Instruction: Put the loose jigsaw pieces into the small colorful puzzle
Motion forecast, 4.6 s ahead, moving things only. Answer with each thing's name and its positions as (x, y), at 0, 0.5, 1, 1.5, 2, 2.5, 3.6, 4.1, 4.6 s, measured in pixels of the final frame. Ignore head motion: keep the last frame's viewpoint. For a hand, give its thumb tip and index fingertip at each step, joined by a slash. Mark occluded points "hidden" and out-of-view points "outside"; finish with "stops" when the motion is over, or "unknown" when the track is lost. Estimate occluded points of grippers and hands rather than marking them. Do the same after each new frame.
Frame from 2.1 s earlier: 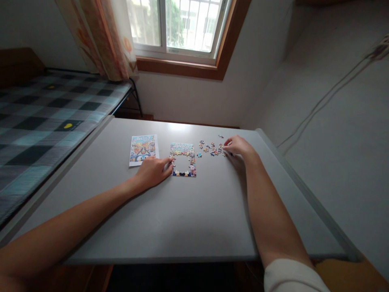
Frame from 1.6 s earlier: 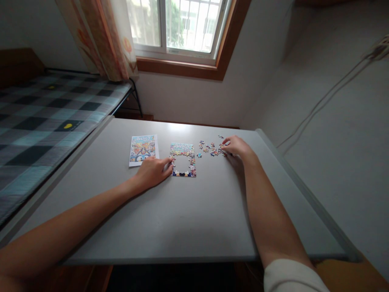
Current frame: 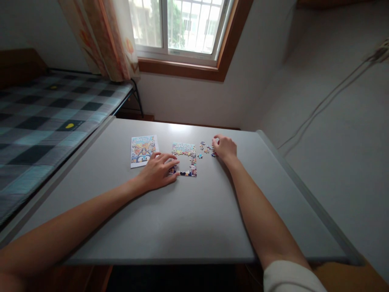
left hand: (177, 173)/(179, 164) (181, 185)/(189, 177) (181, 183)/(190, 169) (182, 181)/(190, 165) (182, 178)/(190, 163) stops
right hand: (214, 140)/(214, 139) (208, 141)/(207, 141) (210, 141)/(206, 138) (225, 137)/(220, 134) (215, 142)/(211, 140) (206, 146)/(211, 149) (209, 149)/(211, 148) (209, 149)/(210, 150) (209, 150)/(209, 150)

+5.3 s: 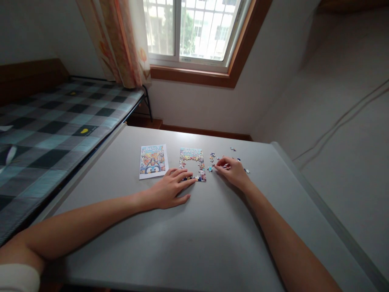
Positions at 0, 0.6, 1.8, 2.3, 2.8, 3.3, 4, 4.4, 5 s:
orange multicolored jigsaw piece: (214, 165) (187, 160) (187, 161) (190, 159) (188, 162) (187, 161) (188, 162) (187, 160) (203, 147)
right hand: (215, 165)/(217, 168) (188, 160)/(187, 160) (189, 159)/(186, 160) (192, 158)/(191, 159) (189, 162)/(190, 164) (188, 162)/(190, 163) (189, 162)/(189, 164) (191, 161)/(189, 163) (208, 149)/(207, 151)

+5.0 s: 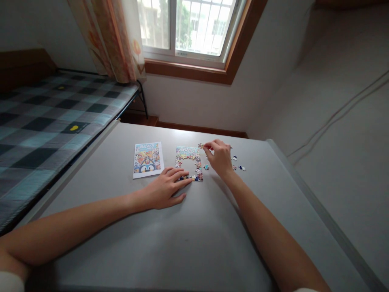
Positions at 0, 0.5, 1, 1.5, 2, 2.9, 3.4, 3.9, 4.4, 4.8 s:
orange multicolored jigsaw piece: (200, 145) (208, 159) (207, 160) (206, 160) (205, 160) (205, 161) (206, 160) (206, 160) (207, 161) (210, 163)
right hand: (205, 146)/(204, 149) (211, 159)/(210, 161) (210, 160)/(208, 163) (209, 161)/(208, 163) (209, 160)/(206, 162) (209, 160)/(208, 163) (210, 161)/(207, 161) (207, 161)/(206, 161) (207, 161)/(209, 161) (212, 162)/(210, 162)

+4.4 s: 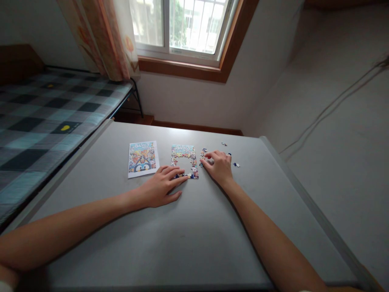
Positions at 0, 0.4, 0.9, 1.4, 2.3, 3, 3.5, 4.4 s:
orange multicolored jigsaw piece: (202, 158) (205, 160) (206, 161) (204, 162) (183, 156) stops
right hand: (202, 158)/(204, 158) (207, 160)/(205, 160) (206, 161)/(208, 161) (205, 161)/(206, 160) (184, 156)/(184, 155) (185, 160)/(181, 161) (185, 162)/(181, 162) (185, 162)/(181, 157)

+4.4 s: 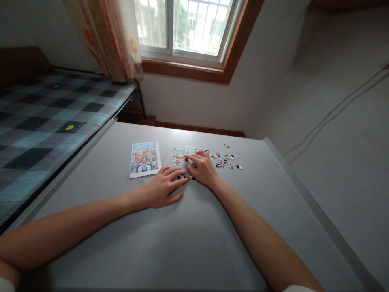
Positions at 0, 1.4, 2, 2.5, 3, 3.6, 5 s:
right hand: (187, 163)/(183, 158) (194, 159)/(190, 160) (191, 162)/(186, 162) (191, 162)/(186, 162) (191, 163)/(186, 162) (191, 163)/(186, 162) (196, 157)/(192, 157)

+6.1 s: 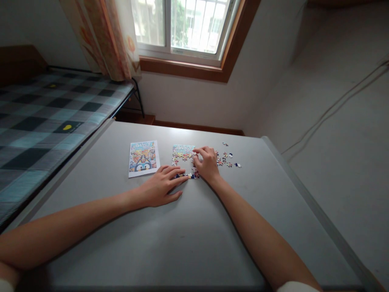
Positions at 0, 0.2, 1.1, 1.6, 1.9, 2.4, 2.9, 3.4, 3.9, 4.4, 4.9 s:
right hand: (196, 155)/(191, 153) (196, 155)/(191, 154) (236, 132)/(231, 131) (237, 144)/(237, 144) (231, 145)/(230, 147) (225, 156)/(224, 156) (223, 164)/(223, 162) (222, 166)/(224, 163) (219, 166)/(223, 163) (220, 166)/(223, 163) (233, 157)/(233, 155)

